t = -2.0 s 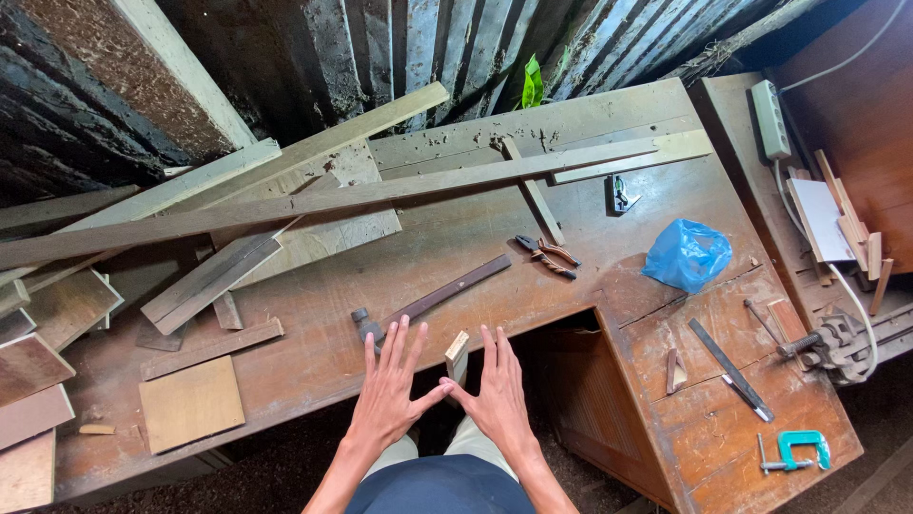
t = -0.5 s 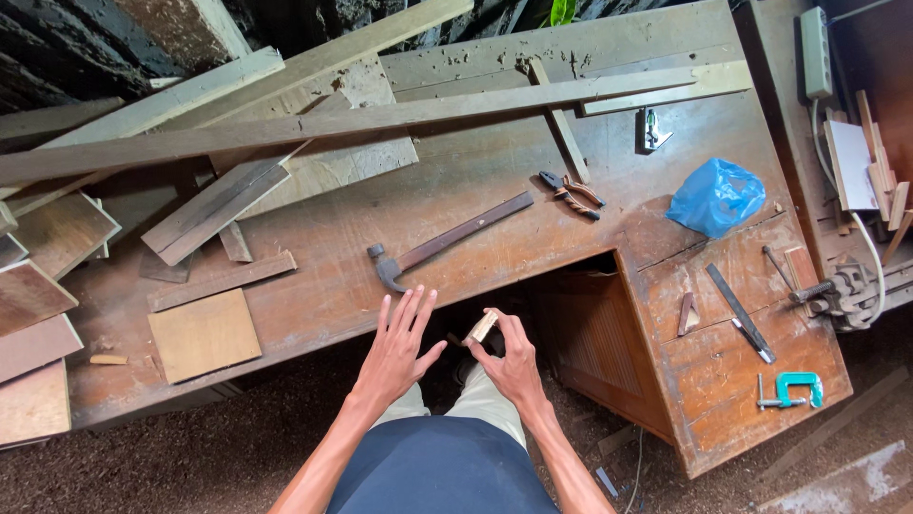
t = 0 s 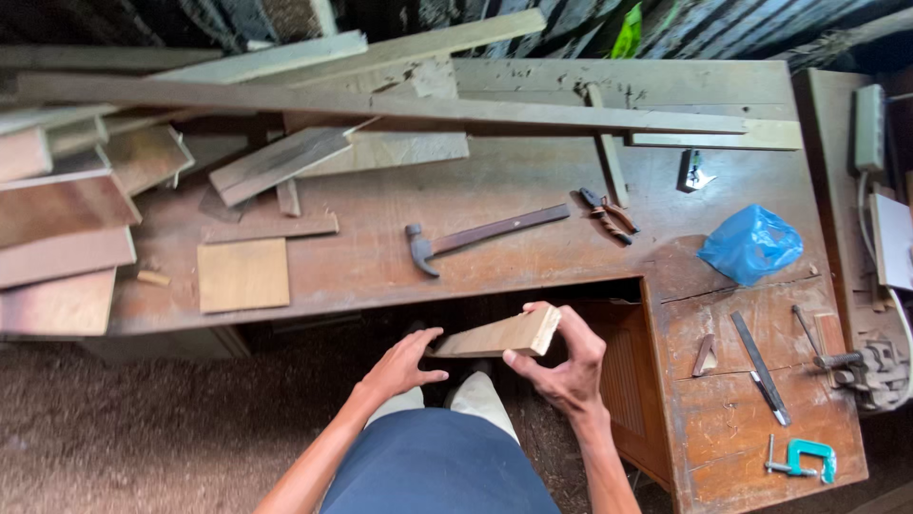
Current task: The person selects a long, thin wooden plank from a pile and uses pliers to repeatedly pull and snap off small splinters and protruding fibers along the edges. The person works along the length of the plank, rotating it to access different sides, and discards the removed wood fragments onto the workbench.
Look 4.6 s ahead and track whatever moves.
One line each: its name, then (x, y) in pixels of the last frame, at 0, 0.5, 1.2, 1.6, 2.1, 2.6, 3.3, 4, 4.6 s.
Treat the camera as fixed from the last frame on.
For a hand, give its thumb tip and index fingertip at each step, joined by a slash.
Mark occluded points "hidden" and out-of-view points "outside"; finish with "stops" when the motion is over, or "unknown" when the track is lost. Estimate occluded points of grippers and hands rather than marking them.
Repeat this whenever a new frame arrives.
pale wooden board with a short strip attached: (492, 338) (499, 378) (312, 410) (212, 332) (163, 253) (172, 258) (302, 229) stops
long thin reddish-brown plank: (392, 106) (392, 106) (392, 106) (392, 106) (392, 106) (392, 106) (392, 106) (466, 140) (496, 167)
left hand: (448, 377)/(441, 326) (425, 405)/(416, 370) (413, 426)/(386, 388) (338, 350)/(317, 312) (264, 260)/(241, 227) (258, 252)/(243, 222) (301, 184)/(300, 180) (412, 132)/(415, 136) (400, 165)/(396, 164)
right hand: (506, 346)/(527, 305) (569, 411)/(576, 346) (574, 321)/(566, 295) (531, 306)/(523, 290) (468, 236)/(466, 227) (450, 216)/(444, 215) (438, 206)/(428, 212) (560, 137)/(551, 144) (583, 155)/(584, 159)

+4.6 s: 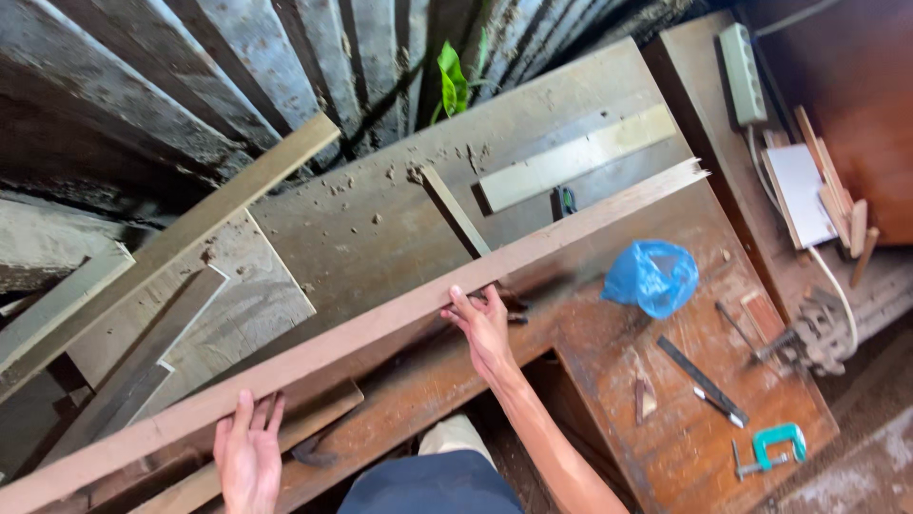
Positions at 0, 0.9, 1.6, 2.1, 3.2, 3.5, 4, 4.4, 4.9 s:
long thin reddish-brown plank: (364, 328) (402, 435) (406, 442) (414, 442) (433, 437) (428, 441) stops
orange and black pliers: (514, 308) (514, 308) (514, 308) (472, 330) (581, 449) (580, 447) (581, 446) (580, 444) (586, 453)
left hand: (243, 402)/(242, 391) (331, 461)/(325, 453) (402, 487)/(398, 481) (517, 417)/(511, 405) (527, 429)/(513, 399) stops
right hand: (455, 291)/(461, 281) (525, 414)/(523, 402) (508, 365)/(517, 351) (481, 344)/(486, 328) (577, 461)/(572, 468) (577, 457)/(572, 463) (580, 456)/(579, 460) (581, 455)/(581, 475) (586, 451)/(572, 459)

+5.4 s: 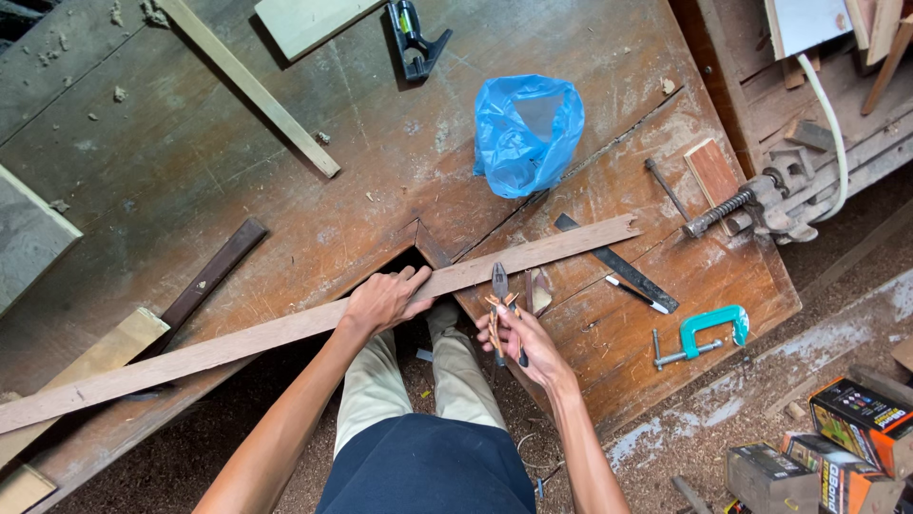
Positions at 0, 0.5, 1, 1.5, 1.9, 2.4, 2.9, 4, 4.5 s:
long thin reddish-brown plank: (321, 318) (321, 316) (324, 316) (324, 315) (322, 315) (314, 318) (305, 314) stops
orange and black pliers: (504, 306) (485, 320) (489, 318) (490, 315) (485, 313) (472, 314) (459, 312) stops
right hand: (503, 308)/(487, 312) (486, 325)/(465, 320) (484, 315)/(478, 326) (482, 315)/(483, 337) (470, 314)/(479, 338) (464, 310)/(466, 334) (453, 306)/(457, 318) (452, 328)/(456, 331) (453, 329)/(460, 325)

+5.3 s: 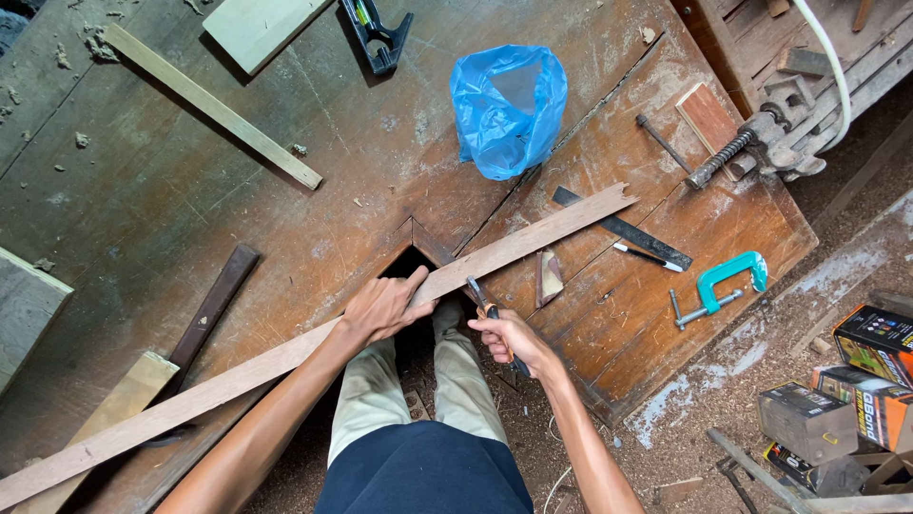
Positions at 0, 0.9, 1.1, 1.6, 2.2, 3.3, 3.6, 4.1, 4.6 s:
long thin reddish-brown plank: (321, 338) (319, 339) (317, 341) (320, 336) (319, 342) (413, 279) (415, 280) (336, 322) (325, 337)
orange and black pliers: (489, 313) (489, 311) (484, 316) (480, 310) (467, 313) (574, 314) (591, 310) (502, 301) (481, 297)
left hand: (435, 303)/(418, 278) (435, 304)/(415, 280) (435, 306)/(416, 279) (436, 305)/(417, 278) (434, 307)/(412, 283) (428, 292)/(412, 265) (432, 293)/(413, 266) (431, 294)/(418, 258) (434, 299)/(420, 266)
right hand: (474, 322)/(492, 327) (480, 322)/(496, 330) (477, 333)/(491, 332) (476, 337)/(479, 336) (464, 332)/(465, 337) (572, 325)/(545, 300) (593, 323)/(558, 284) (493, 326)/(476, 309) (491, 318)/(444, 307)

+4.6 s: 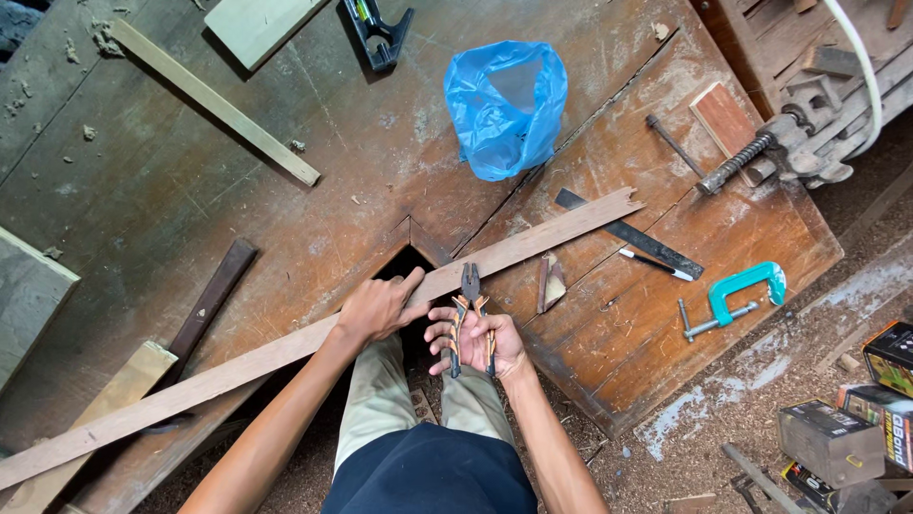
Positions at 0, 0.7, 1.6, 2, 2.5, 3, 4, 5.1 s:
long thin reddish-brown plank: (317, 337) (320, 333) (324, 331) (325, 330) (314, 337) (309, 337) (297, 338) (311, 334)
right hand: (479, 328)/(433, 315) (471, 324)/(447, 320) (480, 313)/(472, 330) (459, 312)/(471, 325) (451, 318)/(464, 322) (453, 315)/(460, 330) (456, 311)/(467, 310) (465, 321)/(448, 313)

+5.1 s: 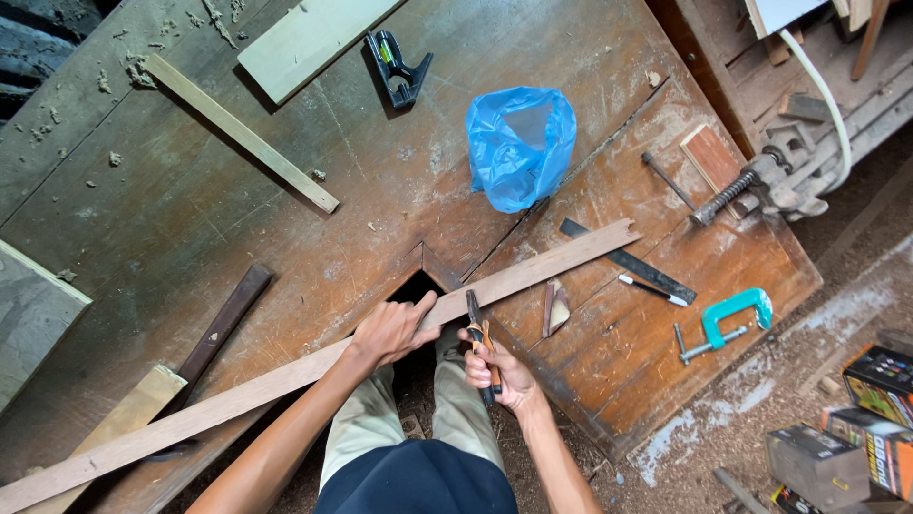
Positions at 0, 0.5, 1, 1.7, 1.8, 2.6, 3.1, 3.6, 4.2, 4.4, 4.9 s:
long thin reddish-brown plank: (328, 358) (341, 359) (340, 355) (419, 306) (424, 302) (322, 368) (218, 412) (170, 422) (225, 390) (236, 386) (254, 374)
orange and black pliers: (478, 331) (484, 328) (466, 339) (574, 343) (593, 346) (496, 344) (381, 368) (328, 365) (404, 332) (420, 322) (415, 313)
left hand: (442, 330)/(425, 302) (449, 334)/(429, 306) (443, 330)/(429, 300) (440, 320)/(428, 283) (440, 319)/(427, 285) (442, 362)/(425, 347) (242, 411)/(256, 401) (234, 395)/(242, 387) (296, 364)/(306, 361) (312, 354)/(322, 355) (315, 340)/(321, 345)
right hand: (481, 345)/(464, 336) (482, 341)/(489, 354) (455, 356)/(464, 363) (556, 346)/(558, 358) (577, 337)/(576, 350) (480, 348)/(479, 362) (387, 371)/(375, 354) (342, 363)/(323, 344) (414, 342)/(392, 313) (428, 334)/(409, 303) (422, 328)/(408, 301)

